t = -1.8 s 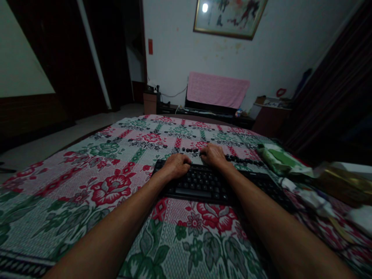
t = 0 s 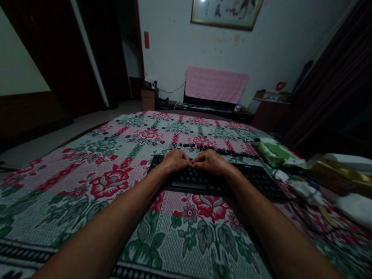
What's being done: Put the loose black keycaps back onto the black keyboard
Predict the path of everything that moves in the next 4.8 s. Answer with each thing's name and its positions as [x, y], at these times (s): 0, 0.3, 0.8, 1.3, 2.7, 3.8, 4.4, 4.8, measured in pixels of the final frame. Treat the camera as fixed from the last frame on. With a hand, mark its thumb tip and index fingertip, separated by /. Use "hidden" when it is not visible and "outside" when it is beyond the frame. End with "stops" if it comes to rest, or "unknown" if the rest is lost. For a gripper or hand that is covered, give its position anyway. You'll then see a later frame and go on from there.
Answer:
black keycap: hidden hidden [201, 148] [201, 149] [197, 161] [196, 163] stops
right hand: [194, 166]/[191, 165] [198, 162]/[194, 161] [204, 151]/[204, 147] [203, 151]/[203, 148] [199, 164]/[201, 169] stops

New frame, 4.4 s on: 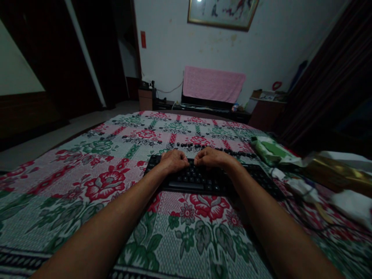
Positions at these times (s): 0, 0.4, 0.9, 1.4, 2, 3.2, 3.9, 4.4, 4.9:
black keycap: hidden hidden hidden hidden hidden [203, 149] [202, 153] [197, 155] [198, 156]
left hand: [188, 163]/[186, 163] [188, 163]/[186, 161] [189, 163]/[188, 160] [194, 162]/[192, 161] [193, 161]/[193, 162] [193, 162]/[192, 160] [193, 159]/[193, 157] [196, 156]/[194, 158] [196, 155]/[195, 159]
right hand: [197, 164]/[197, 166] [197, 165]/[198, 165] [197, 162]/[196, 164] [199, 162]/[196, 163] [198, 164]/[196, 164] [206, 150]/[203, 146] [207, 156]/[201, 152] [202, 158]/[196, 151] [201, 159]/[198, 154]

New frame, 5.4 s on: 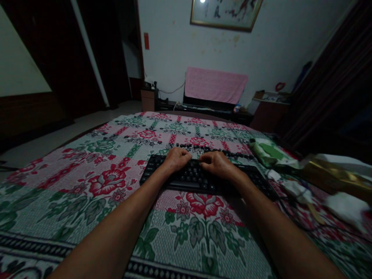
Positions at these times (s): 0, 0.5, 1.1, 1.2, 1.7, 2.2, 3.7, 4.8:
left hand: [189, 155]/[189, 160] [189, 156]/[189, 160] [194, 160]/[192, 161] [195, 162]/[193, 162] [197, 164]/[194, 164] [197, 164]/[194, 165] [176, 147]/[177, 145] [175, 154]/[181, 152]
right hand: [203, 164]/[199, 163] [202, 166]/[198, 165] [200, 166]/[198, 166] [201, 166]/[198, 166] [200, 165]/[197, 165] [200, 165]/[198, 166] [204, 156]/[201, 156] [180, 152]/[178, 151]

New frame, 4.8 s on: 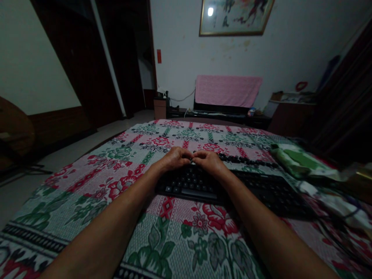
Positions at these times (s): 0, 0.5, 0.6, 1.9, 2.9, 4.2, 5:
black keycap: [192, 157] [186, 155] [185, 157] [181, 165] hidden hidden hidden
left hand: [190, 162]/[195, 160] [184, 158]/[186, 156] [183, 158]/[186, 155] [180, 163]/[181, 165] [180, 163]/[180, 163] [182, 159]/[184, 158] [184, 160]/[188, 158]
right hand: [194, 160]/[192, 158] [189, 158]/[187, 153] [188, 159]/[186, 155] [184, 165]/[184, 165] [192, 157]/[191, 159] [192, 156]/[189, 153] [189, 162]/[185, 159]

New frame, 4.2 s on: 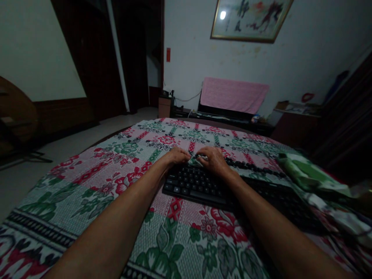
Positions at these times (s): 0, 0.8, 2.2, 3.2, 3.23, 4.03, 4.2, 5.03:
black keycap: [197, 157] [195, 160] [194, 165] stops
left hand: [190, 160]/[191, 159] [193, 161]/[196, 159] [191, 163]/[193, 163] [194, 165]/[194, 167] stops
right hand: [200, 158]/[197, 154] [197, 164]/[193, 160] [196, 168]/[196, 166] [197, 167]/[197, 169] [197, 167]/[197, 169] [196, 167]/[199, 171] [196, 168]/[197, 170] [196, 167]/[197, 167]

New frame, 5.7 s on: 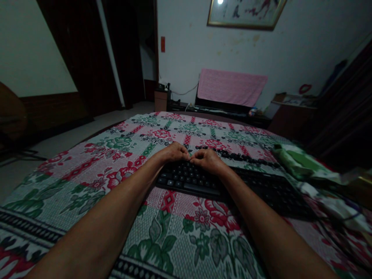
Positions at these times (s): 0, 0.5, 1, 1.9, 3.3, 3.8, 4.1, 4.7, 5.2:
black keycap: hidden hidden hidden [211, 147] [195, 153] [196, 154] [196, 153] [194, 160] [194, 160]
left hand: [189, 158]/[189, 160] [189, 155]/[187, 158] [189, 157]/[187, 160] [188, 155]/[188, 156] [192, 153]/[193, 154] [195, 154]/[195, 156] [194, 155]/[194, 157] stops
right hand: [192, 161]/[192, 161] [194, 158]/[194, 162] [192, 160]/[192, 162] [212, 147]/[209, 146] [200, 157]/[195, 152] [198, 157]/[197, 153] [199, 158]/[194, 152] [197, 161]/[197, 159] [197, 161]/[196, 161]

